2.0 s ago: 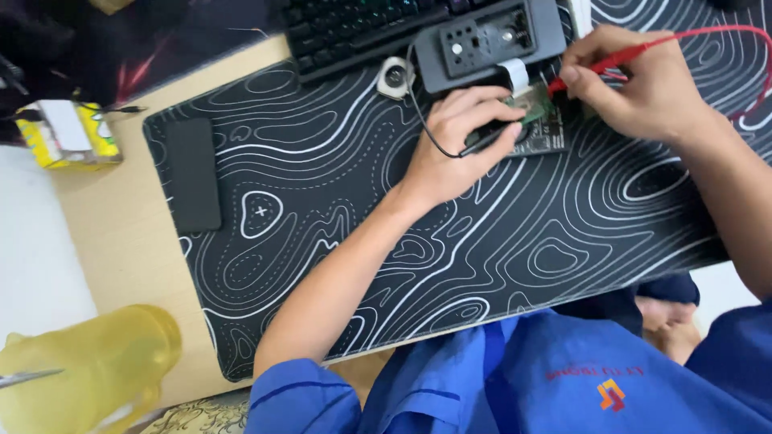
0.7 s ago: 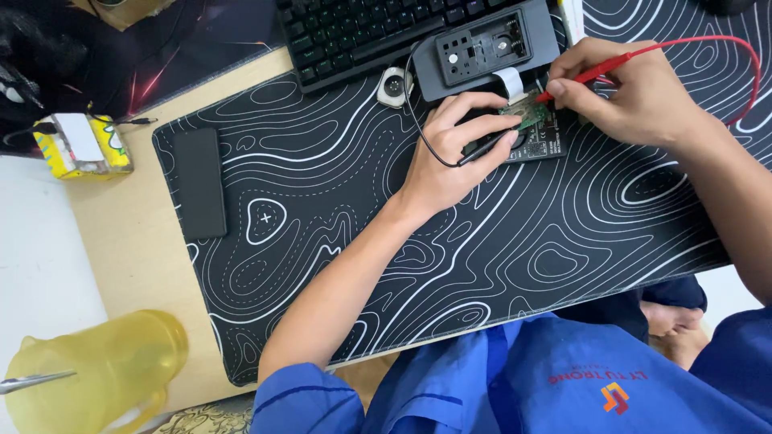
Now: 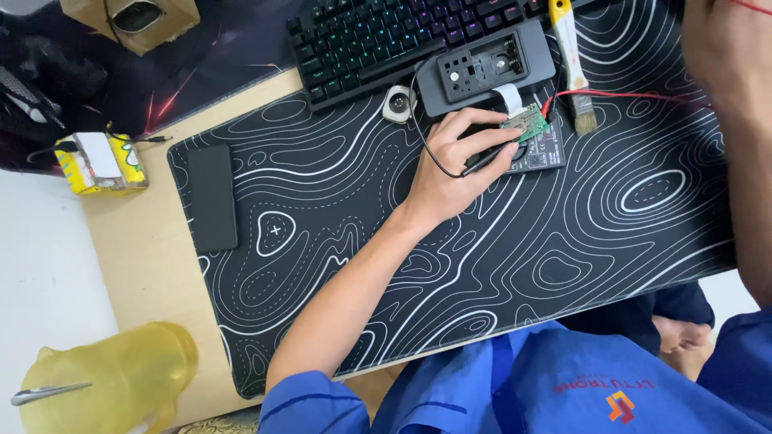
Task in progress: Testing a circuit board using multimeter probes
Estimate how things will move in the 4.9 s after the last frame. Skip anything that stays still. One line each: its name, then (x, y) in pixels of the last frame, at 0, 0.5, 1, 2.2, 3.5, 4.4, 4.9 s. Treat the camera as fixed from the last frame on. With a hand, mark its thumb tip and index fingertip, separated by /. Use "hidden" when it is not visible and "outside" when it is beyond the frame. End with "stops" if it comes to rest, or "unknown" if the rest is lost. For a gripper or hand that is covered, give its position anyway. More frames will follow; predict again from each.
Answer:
red multimeter probe: hidden hidden outside (590, 58) (590, 81) outside outside
right hand: outside/(709, 20) outside outside (562, 68)/(580, 55) (573, 80)/(559, 48) outside outside

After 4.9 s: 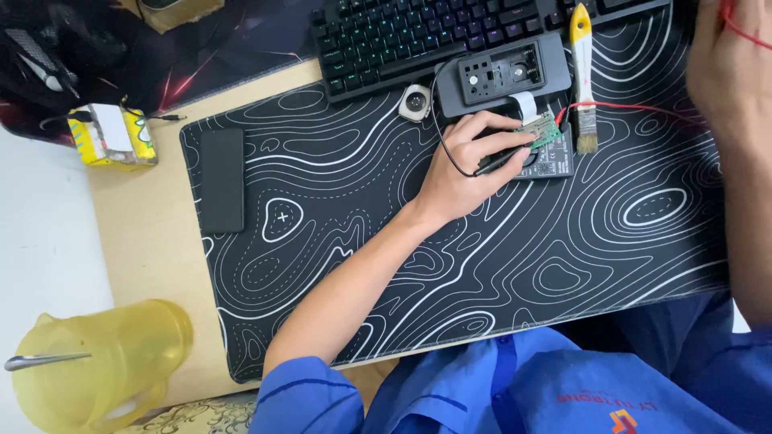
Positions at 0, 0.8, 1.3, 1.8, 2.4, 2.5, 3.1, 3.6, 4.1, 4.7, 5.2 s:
red multimeter probe: (726, 10) (607, 97) (600, 113) (595, 116) (595, 121) (596, 119) (598, 120) (596, 121) (590, 126) (601, 116) (596, 123)
right hand: outside (593, 89)/(591, 82) (573, 116)/(568, 119) (571, 120)/(564, 119) (557, 141)/(556, 125) (558, 141)/(555, 127) (565, 145)/(554, 122) (563, 144)/(554, 123) (557, 148)/(547, 129) (567, 138)/(558, 119) (560, 146)/(550, 125)

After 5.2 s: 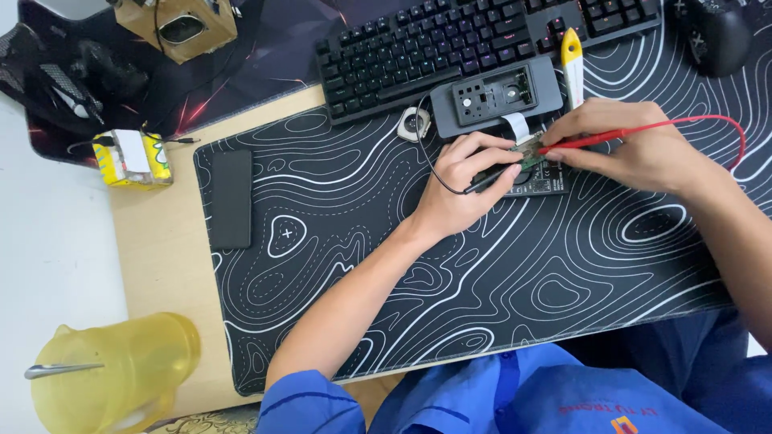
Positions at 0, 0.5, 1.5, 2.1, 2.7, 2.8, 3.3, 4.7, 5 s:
red multimeter probe: (587, 141) (591, 139) (595, 135) (602, 141) (590, 139) (595, 135) (599, 126) (588, 135) (588, 135)
right hand: (553, 164)/(543, 144) (558, 163)/(548, 143) (559, 159)/(550, 139) (567, 164)/(559, 146) (551, 148)/(545, 143) (553, 147)/(548, 142) (565, 149)/(559, 136) (557, 158)/(549, 144) (559, 159)/(550, 140)

